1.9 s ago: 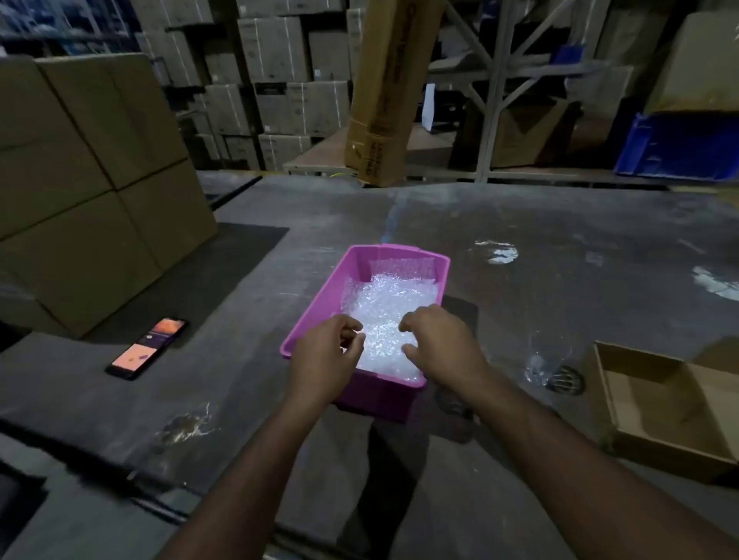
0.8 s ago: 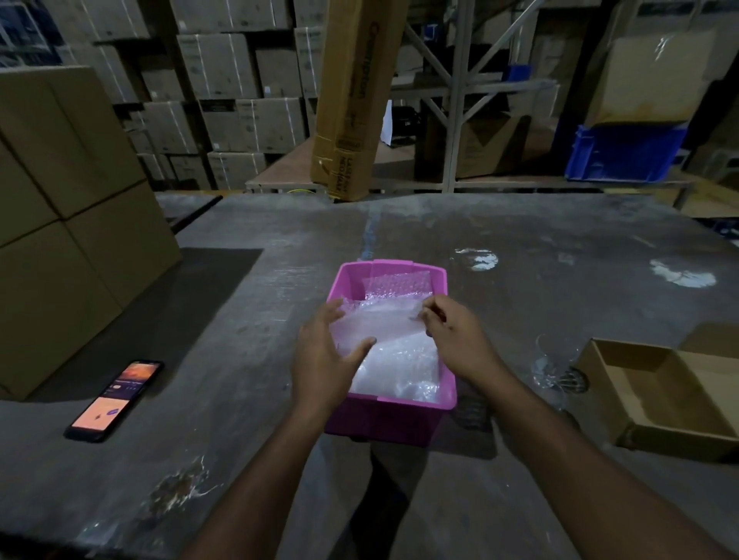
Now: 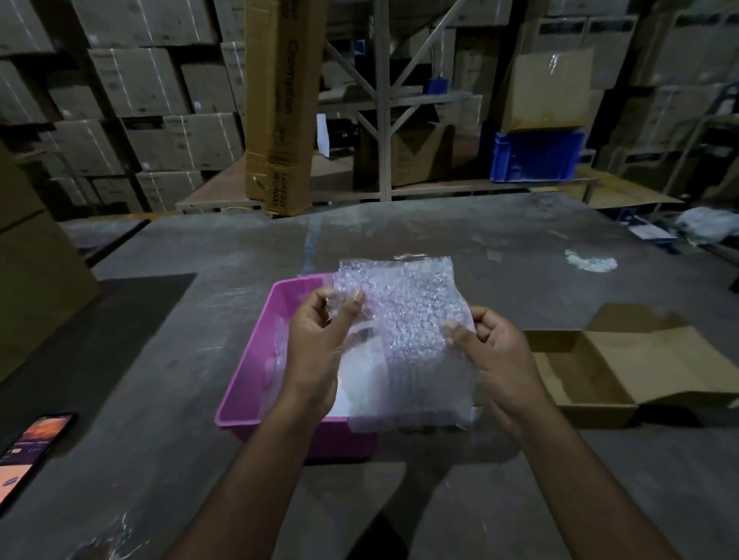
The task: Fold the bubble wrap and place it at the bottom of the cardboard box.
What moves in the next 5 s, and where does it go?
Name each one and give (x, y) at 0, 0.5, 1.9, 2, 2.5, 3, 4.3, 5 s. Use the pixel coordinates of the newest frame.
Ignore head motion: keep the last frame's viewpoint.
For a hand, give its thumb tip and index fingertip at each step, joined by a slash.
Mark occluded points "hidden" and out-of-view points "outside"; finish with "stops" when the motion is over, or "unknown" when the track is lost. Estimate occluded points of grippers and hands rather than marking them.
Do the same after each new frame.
clear bubble wrap sheet: (404, 341) (504, 381) (608, 383) (615, 375) (628, 365) (607, 361) (584, 357) (577, 344)
left hand: (360, 297)/(353, 296) (478, 339)/(455, 295) (567, 351)/(540, 317) (592, 346)/(534, 313) (606, 347)/(602, 314) (585, 357)/(574, 312) (559, 351)/(561, 353) (563, 357)/(540, 332)
right hand: (446, 320)/(446, 315) (536, 342)/(536, 317) (659, 358)/(633, 332) (660, 360)/(647, 325) (660, 357)/(658, 309) (640, 359)/(645, 325) (627, 368)/(610, 342) (612, 381)/(584, 381)

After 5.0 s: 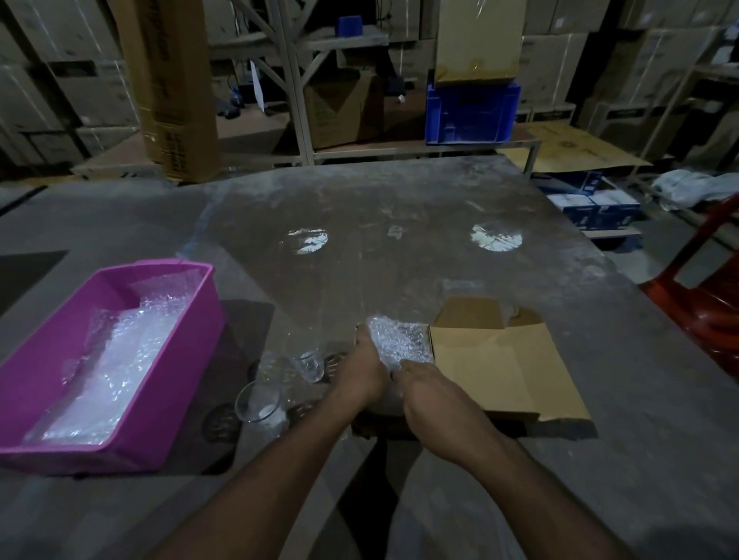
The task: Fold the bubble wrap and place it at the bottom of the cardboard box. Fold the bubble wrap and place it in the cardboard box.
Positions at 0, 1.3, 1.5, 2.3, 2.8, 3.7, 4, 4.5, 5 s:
clear bubble wrap sheet: (400, 346) (394, 395) (392, 399) (390, 363) (391, 399) (389, 369) (382, 374) (389, 379) (389, 379)
left hand: (384, 362)/(373, 330) (357, 389)/(360, 378) (357, 393)/(364, 383) (372, 391)/(374, 379) (362, 394)/(359, 385) (392, 404)/(360, 417) (382, 389)/(361, 394) (223, 385)/(226, 400) (25, 413)/(24, 412)
right hand: (408, 396)/(396, 390) (385, 366)/(367, 343) (387, 372)/(371, 355) (408, 403)/(402, 401) (379, 384)/(367, 378) (409, 395)/(411, 391) (412, 370)/(382, 357) (254, 385)/(236, 388) (107, 380)/(108, 363)

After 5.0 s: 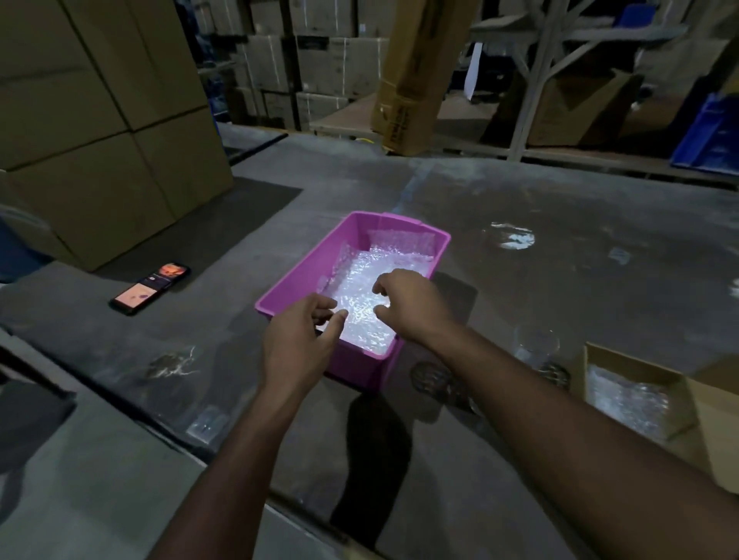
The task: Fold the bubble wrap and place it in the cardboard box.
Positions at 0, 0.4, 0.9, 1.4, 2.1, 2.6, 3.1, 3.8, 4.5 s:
clear bubble wrap sheet: (369, 286) (368, 283) (357, 293) (365, 273) (486, 269) (596, 327) (667, 355) outside (707, 434)
left hand: (342, 309)/(336, 307) (337, 310)/(330, 306) (338, 295)/(310, 263) (349, 235)/(342, 242) (460, 258)/(456, 249) (600, 296)/(579, 282) (670, 339)/(646, 340) (649, 357)/(685, 357) (664, 360)/(659, 359)
right hand: (380, 305)/(379, 292) (392, 306)/(385, 305) (387, 269)/(382, 269) (418, 231)/(417, 222) (530, 239)/(534, 242) (711, 305)/(695, 311) outside/(732, 340) outside outside

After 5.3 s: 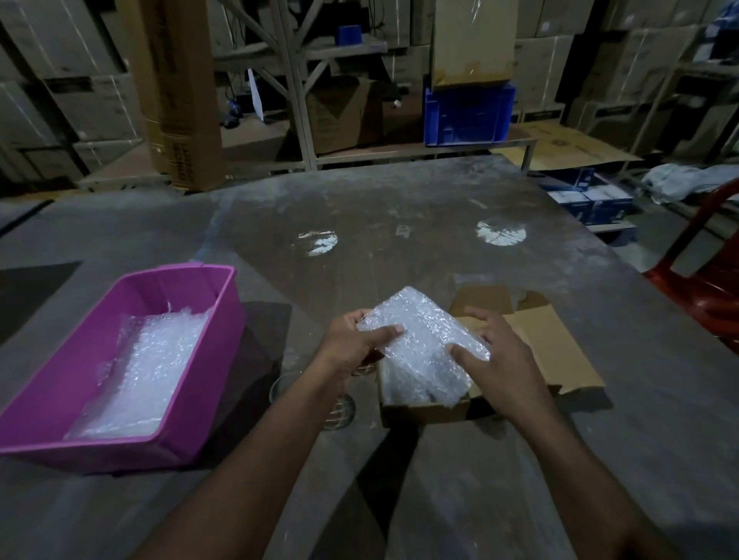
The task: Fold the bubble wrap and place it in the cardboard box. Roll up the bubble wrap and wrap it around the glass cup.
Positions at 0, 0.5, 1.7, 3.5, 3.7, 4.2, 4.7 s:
clear bubble wrap sheet: (424, 344) (421, 357) (416, 361) (414, 361) (413, 361) (432, 360) (432, 360)
left hand: (405, 329)/(388, 318) (409, 363)/(397, 346) (403, 373)/(395, 352) (401, 385)/(389, 384) (404, 378)/(395, 370) (236, 351)/(234, 350) (85, 402)/(78, 389)
right hand: (448, 347)/(463, 315) (453, 353)/(445, 339) (438, 372)/(437, 367) (441, 406)/(439, 382) (437, 376)/(418, 370) (284, 351)/(270, 350) (139, 413)/(140, 398)

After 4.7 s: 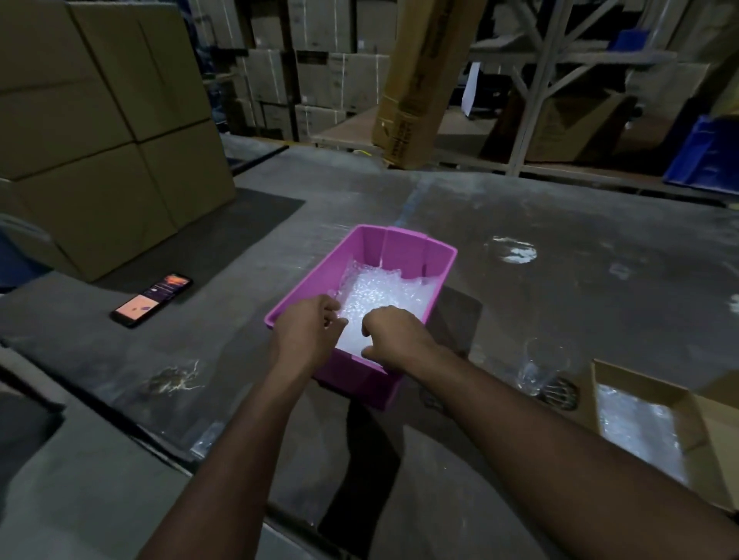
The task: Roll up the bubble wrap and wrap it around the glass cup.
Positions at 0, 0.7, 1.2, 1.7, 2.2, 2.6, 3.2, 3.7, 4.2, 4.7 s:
clear bubble wrap sheet: (381, 300) (363, 302) (363, 296) (451, 357) (510, 384) (562, 399) (578, 400) (551, 375) (504, 362) (506, 373)
left hand: (341, 319)/(335, 307) (345, 326)/(336, 290) (347, 261)/(344, 259) (414, 294)/(425, 293) (479, 304)/(475, 328) (518, 380)/(477, 295) (548, 419)/(543, 350) (509, 364)/(507, 347) (477, 332)/(478, 324) (475, 335)/(490, 329)
right hand: (371, 346)/(371, 334) (377, 325)/(374, 326) (413, 269)/(417, 271) (506, 330)/(509, 323) (573, 383)/(581, 363) (642, 381)/(670, 367) (599, 422)/(615, 369) (595, 384)/(590, 368) (555, 340)/(558, 365) (558, 369)/(551, 352)

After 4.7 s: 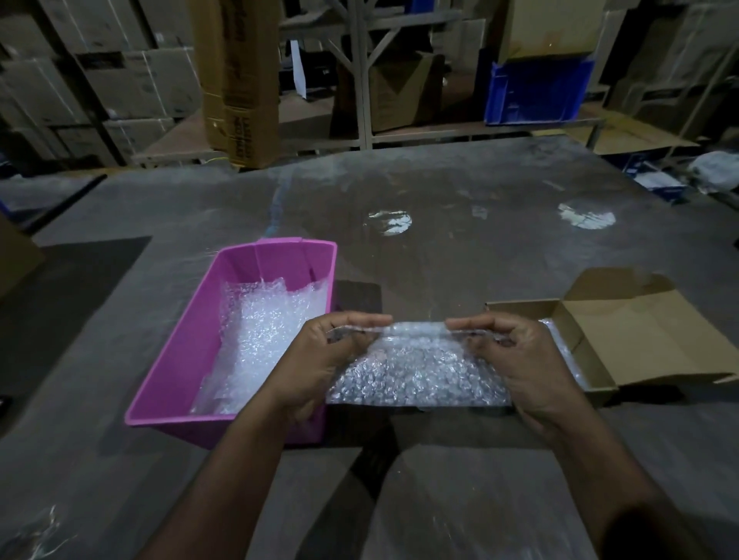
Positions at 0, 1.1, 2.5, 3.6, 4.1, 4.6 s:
clear bubble wrap sheet: (418, 364) (420, 350) (423, 320) (442, 320) (423, 323) (425, 322)
left hand: (376, 338)/(389, 324) (386, 323)/(391, 317) (390, 320)/(396, 311) (419, 344)/(410, 336) (420, 328)/(419, 311) (426, 348)/(419, 320)
right hand: (461, 337)/(450, 325) (454, 325)/(454, 317) (457, 318)/(455, 313) (473, 317)/(455, 290) (414, 340)/(420, 296) (432, 325)/(430, 289)

